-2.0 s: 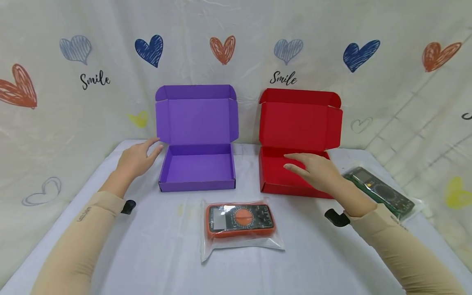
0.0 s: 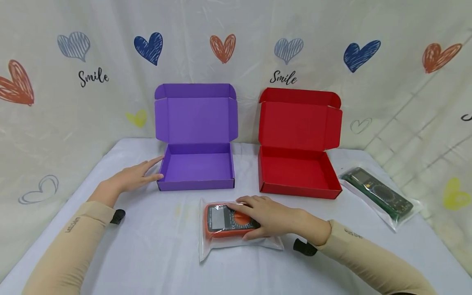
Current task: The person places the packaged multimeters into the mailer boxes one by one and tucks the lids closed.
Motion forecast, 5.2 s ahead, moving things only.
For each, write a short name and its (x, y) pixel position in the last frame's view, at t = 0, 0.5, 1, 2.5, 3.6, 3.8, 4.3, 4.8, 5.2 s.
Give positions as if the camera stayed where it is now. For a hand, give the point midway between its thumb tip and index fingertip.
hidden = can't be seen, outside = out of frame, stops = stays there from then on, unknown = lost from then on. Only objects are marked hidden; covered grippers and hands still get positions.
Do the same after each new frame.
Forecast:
bagged orange multimeter: (239, 221) (239, 221) (238, 220) (237, 207) (229, 177) (226, 174) (218, 167) (211, 163) (206, 158)
right hand: (241, 222) (240, 221) (240, 221) (239, 209) (231, 179) (229, 176) (221, 169) (214, 164) (209, 159)

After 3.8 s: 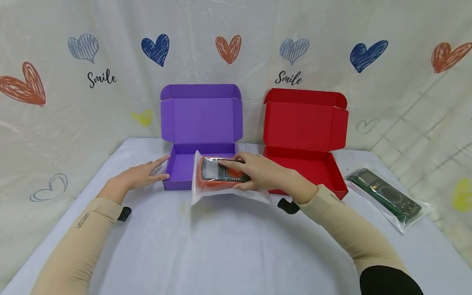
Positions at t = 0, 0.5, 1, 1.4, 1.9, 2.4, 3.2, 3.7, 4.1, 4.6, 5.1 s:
bagged orange multimeter: (231, 175) (223, 167) (216, 163) (211, 158) (204, 153) (201, 154) (207, 155) (206, 161) stops
right hand: (234, 176) (226, 169) (219, 165) (214, 159) (206, 153) (203, 154) (210, 156) (207, 162) stops

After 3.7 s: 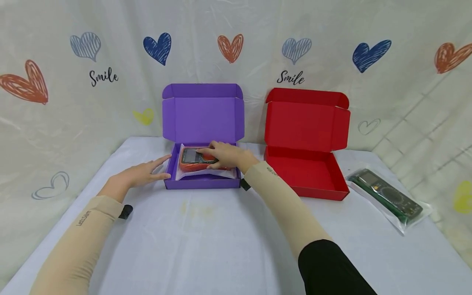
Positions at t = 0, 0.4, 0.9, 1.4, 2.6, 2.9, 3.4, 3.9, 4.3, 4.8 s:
right hand: (208, 161) (208, 163) (208, 164) (208, 164) (230, 131) (247, 121) (249, 119) (249, 122) (251, 127) (254, 131)

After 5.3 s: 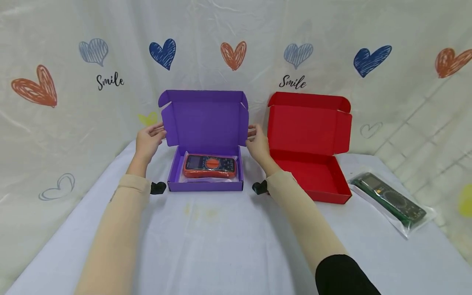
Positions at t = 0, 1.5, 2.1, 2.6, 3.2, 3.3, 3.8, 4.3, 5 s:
purple mailer box: (205, 147) (205, 149) (205, 150) (205, 153) (205, 158) (205, 158) (205, 159) stops
left hand: (170, 126) (176, 130) (178, 131) (175, 134) (171, 138) (171, 138) (166, 131) (175, 129) (177, 142)
right hand: (255, 133) (245, 133) (243, 136) (246, 139) (252, 141) (253, 141) (252, 129) (244, 131) (243, 143)

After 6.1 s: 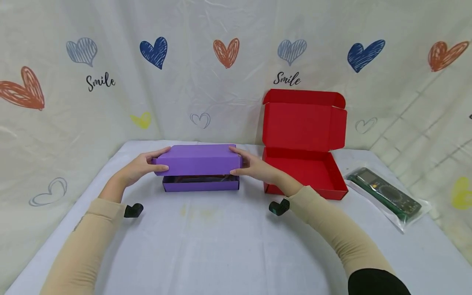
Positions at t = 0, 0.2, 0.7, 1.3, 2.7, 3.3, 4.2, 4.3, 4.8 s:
left hand: (174, 158) (175, 158) (176, 161) (178, 164) (182, 168) (182, 165) (169, 176) (166, 179) (166, 184)
right hand: (236, 159) (237, 161) (236, 165) (236, 170) (234, 174) stops

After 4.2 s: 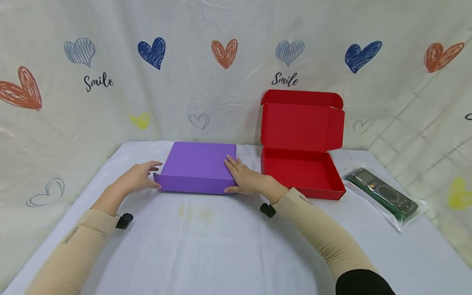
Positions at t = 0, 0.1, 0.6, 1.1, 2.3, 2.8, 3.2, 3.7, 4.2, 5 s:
left hand: (167, 176) (164, 179) (164, 185) (166, 188) stops

